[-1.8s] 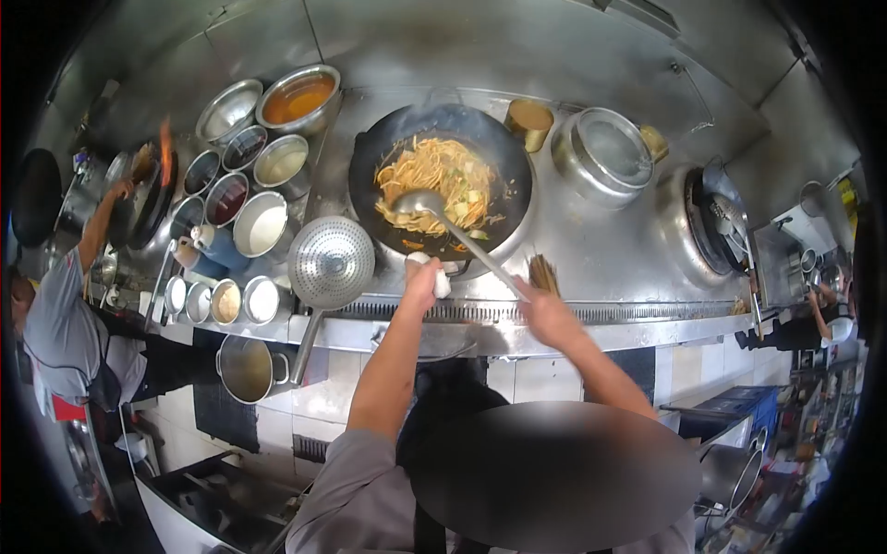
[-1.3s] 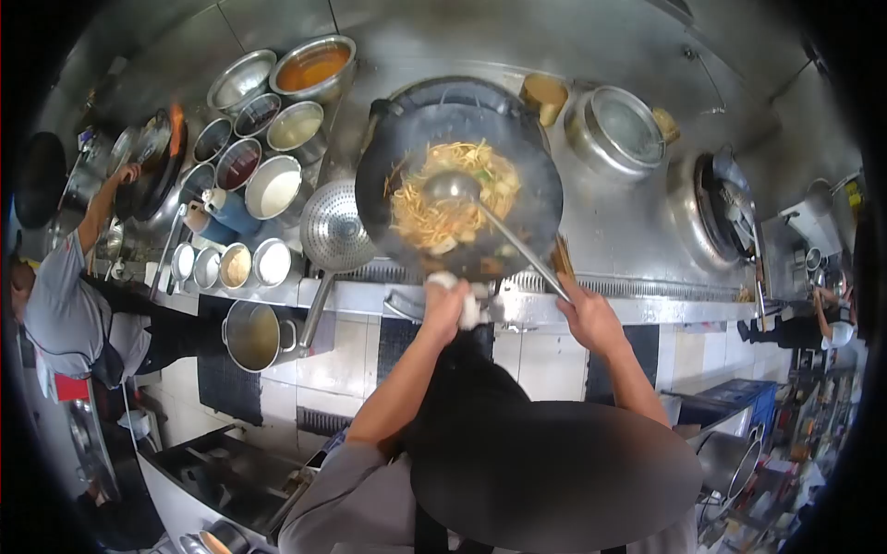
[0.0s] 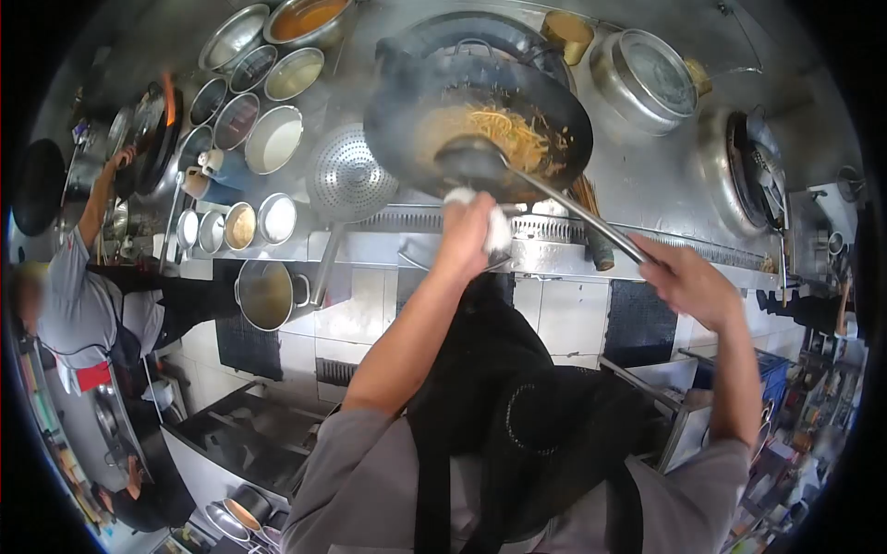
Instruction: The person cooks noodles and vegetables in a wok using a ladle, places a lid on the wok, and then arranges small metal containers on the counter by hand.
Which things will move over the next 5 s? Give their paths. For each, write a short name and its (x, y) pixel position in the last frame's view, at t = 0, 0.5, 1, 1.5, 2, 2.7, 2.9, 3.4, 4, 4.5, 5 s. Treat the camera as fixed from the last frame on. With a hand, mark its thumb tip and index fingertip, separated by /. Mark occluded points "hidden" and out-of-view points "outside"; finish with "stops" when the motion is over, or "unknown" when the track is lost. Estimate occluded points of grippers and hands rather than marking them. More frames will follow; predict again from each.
black wok with noodles: (478, 127) (477, 131) (477, 107) (474, 92) (478, 80) stops
long steel ladle with wooden handle: (561, 201) (562, 211) (533, 188) (576, 171) (625, 220) (618, 217) stops
white cloth: (484, 222) (469, 229) (459, 233) (464, 181) (372, 244) hidden hidden hidden hidden (370, 236) (370, 236)
round aluminium lid: hidden hidden hidden hidden hidden (746, 473) (746, 473) (755, 462) (730, 467) (812, 391) (770, 237)
left hand: (488, 211)/(490, 210) (480, 215)/(479, 212) (470, 212)/(468, 203) (472, 166)/(469, 166) (380, 242)/(374, 228) (605, 202)/(578, 191) (735, 224)/(727, 207) (790, 252)/(789, 240) (792, 315)/(792, 310) (771, 312)/(770, 305) (615, 369)/(609, 363)
right hand: (643, 273)/(633, 241) (659, 287)/(647, 251) (576, 281)/(585, 247) (597, 266)/(607, 239) (618, 285)/(635, 269) (698, 342)/(707, 330) (727, 358)/(730, 347) (767, 460)/(764, 465) (737, 469)/(735, 467) (814, 402)/(814, 403) (802, 226)/(796, 222)

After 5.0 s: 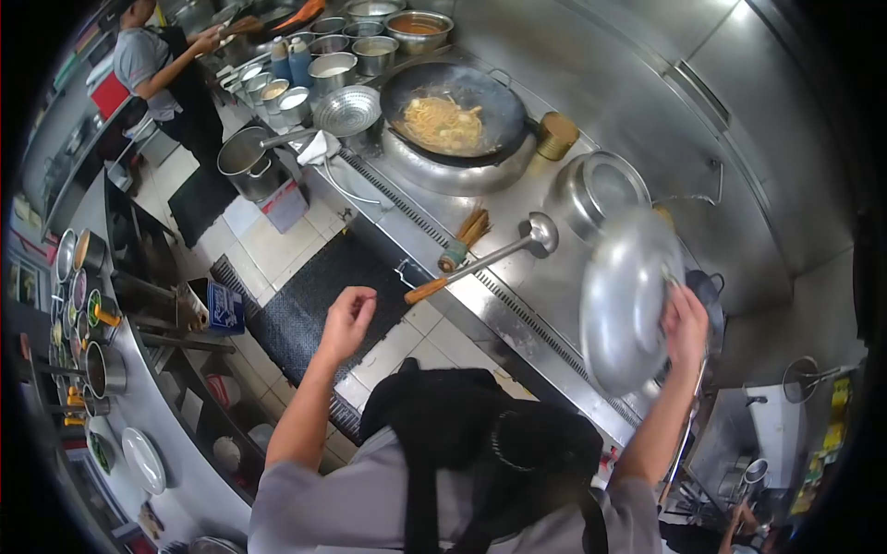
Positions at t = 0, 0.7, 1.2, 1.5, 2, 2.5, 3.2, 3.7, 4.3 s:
round aluminium lid: (631, 301) (450, 113) stops
left hand: (377, 304)/(376, 296) (342, 203)/(347, 194) (322, 167)/(357, 166) (248, 190)/(276, 164) (146, 154)/(155, 144) (136, 148)/(140, 130) (142, 133)/(145, 113) (133, 137)/(133, 118) (127, 144)/(126, 127)
right hand: (678, 292)/(673, 289) (454, 82)/(456, 86) (405, 176)/(405, 186) (308, 172)/(295, 209) (161, 108)/(174, 145) (80, 118)/(104, 108) unknown

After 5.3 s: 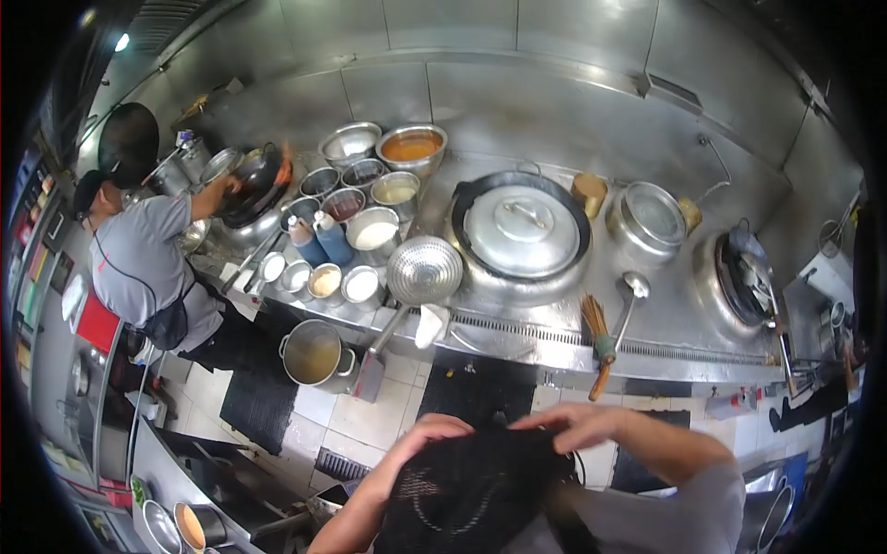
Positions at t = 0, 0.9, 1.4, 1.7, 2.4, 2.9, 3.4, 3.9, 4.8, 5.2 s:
long steel ladle with wooden handle: (619, 332) (619, 332) (653, 315) (675, 262) (667, 201) (677, 230) (662, 198) (672, 225) (672, 236) (680, 252)
left hand: (455, 468)/(458, 430) (677, 307)/(684, 354) (588, 284)/(601, 303) (526, 288)/(529, 296) (569, 329)/(560, 330) (541, 345)/(531, 344) (502, 393)/(492, 392) (471, 433)/(473, 439) (542, 347)/(532, 346) (664, 244)/(655, 236)
right hand: (555, 451)/(508, 432) (609, 377)/(621, 358) (641, 365)/(646, 364) (669, 294)/(673, 294) (668, 212)/(668, 212) (685, 237)/(688, 240) (663, 218)/(665, 218) (680, 230)/(682, 234) (673, 249)/(673, 252) (683, 280)/(677, 273)

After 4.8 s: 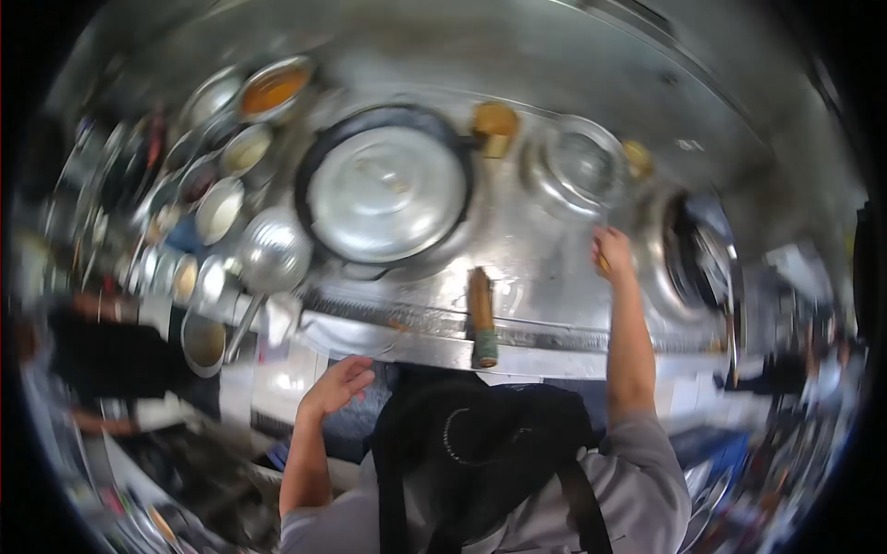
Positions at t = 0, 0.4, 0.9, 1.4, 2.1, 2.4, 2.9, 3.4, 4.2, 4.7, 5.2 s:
long steel ladle with wooden handle: (600, 211) (630, 237) (623, 215) (590, 267) (526, 321) (526, 321) (526, 321) (526, 321) hidden hidden hidden
left hand: (373, 378)/(370, 368) (582, 228)/(571, 211) (627, 166)/(615, 164) (542, 262)/(533, 261) (607, 342)/(615, 336) (653, 513)/(661, 511) outside outside (524, 530)/(523, 525) (500, 474)/(497, 469) (542, 520)/(548, 518)
right hand: (597, 230)/(597, 233) (604, 279)/(598, 264) (601, 242)/(601, 241) (581, 309)/(593, 288) (484, 382)/(535, 343) (551, 502)/(574, 479) outside outside (412, 552)/(414, 550) (346, 530)/(341, 523) outside

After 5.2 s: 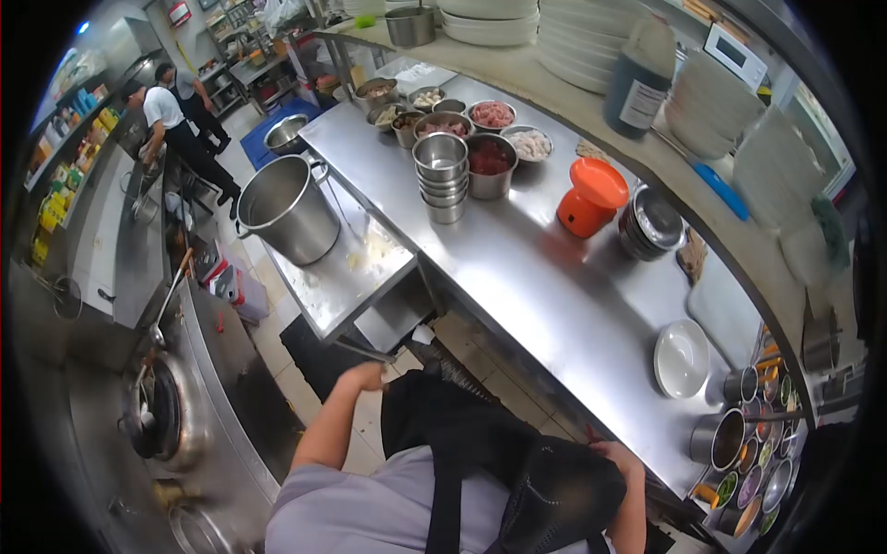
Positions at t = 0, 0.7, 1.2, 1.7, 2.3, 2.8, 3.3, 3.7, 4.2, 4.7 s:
short stack of small steel containers: (441, 162) (442, 156) (440, 133) (528, 248) (569, 238) (578, 248) (395, 116) (366, 143) stops
small steel container: hidden hidden hidden (446, 175) (446, 175) (446, 175) (446, 175) (446, 175) (447, 178) (447, 151)
left hand: (384, 392)/(383, 376) (433, 187)/(413, 134) (437, 164)/(414, 104) (497, 269)/(513, 218) (462, 255)/(464, 224) (561, 275)/(567, 254) (406, 144)/(389, 133) (373, 150)/(361, 141) (450, 203)/(420, 166) (450, 193)/(424, 154)
right hand: (591, 461)/(593, 450) (443, 173)/(443, 166) (431, 148)/(426, 138) (515, 257)/(520, 256) (585, 263)/(600, 252) (564, 312)/(585, 296) (511, 276)/(515, 267) (433, 191)/(432, 177) (434, 193)/(435, 192) (433, 170)/(435, 168)

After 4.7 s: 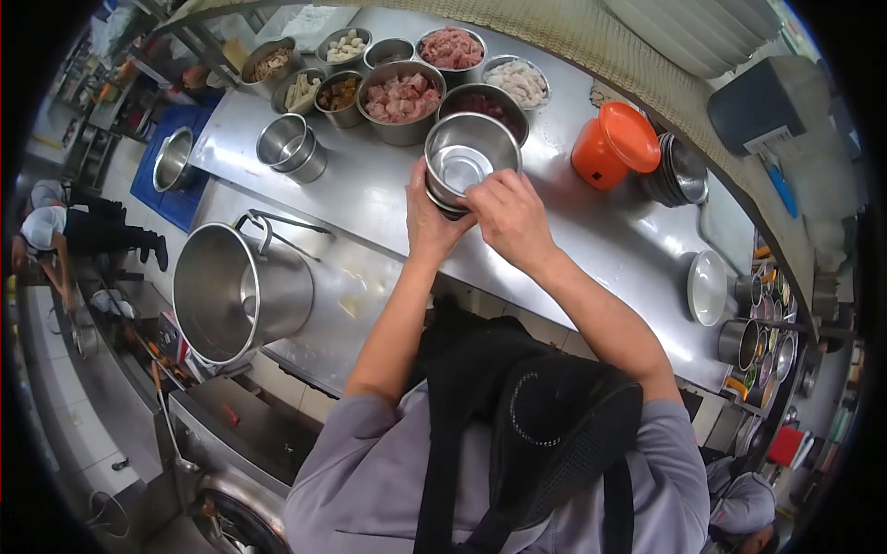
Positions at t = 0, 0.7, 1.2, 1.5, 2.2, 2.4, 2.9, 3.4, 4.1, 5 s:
small steel container: (473, 158) (624, 368) (583, 381) (528, 352) (510, 189) stops
small steel container: (460, 191) (432, 168) (424, 142) (430, 337) (463, 242) (476, 239) stops
small steel container: hidden (416, 226) (416, 226) (416, 226) (416, 226) (416, 226) (375, 213) (361, 188) (463, 358) (578, 231)
small steel container: hidden hidden hidden (396, 228) (396, 228) (396, 228) (387, 227) (386, 208) (300, 408) (514, 267)
left hand: (482, 210)/(421, 161) (446, 206)/(430, 201) (419, 182)/(407, 183) (399, 361)/(420, 332) (445, 270)/(470, 270) (470, 279)/(461, 271) (401, 246)/(331, 223) (389, 235)/(337, 207) (292, 435)/(299, 417) (503, 293)/(527, 286)
right hand: (472, 205)/(475, 202) (641, 375)/(640, 377) (601, 377)/(598, 381) (564, 340)/(543, 340) (549, 208)/(545, 204) (543, 233)/(547, 217) (395, 248)/(394, 225) (361, 234)/(378, 214) (485, 344)/(483, 348) (599, 255)/(582, 258)

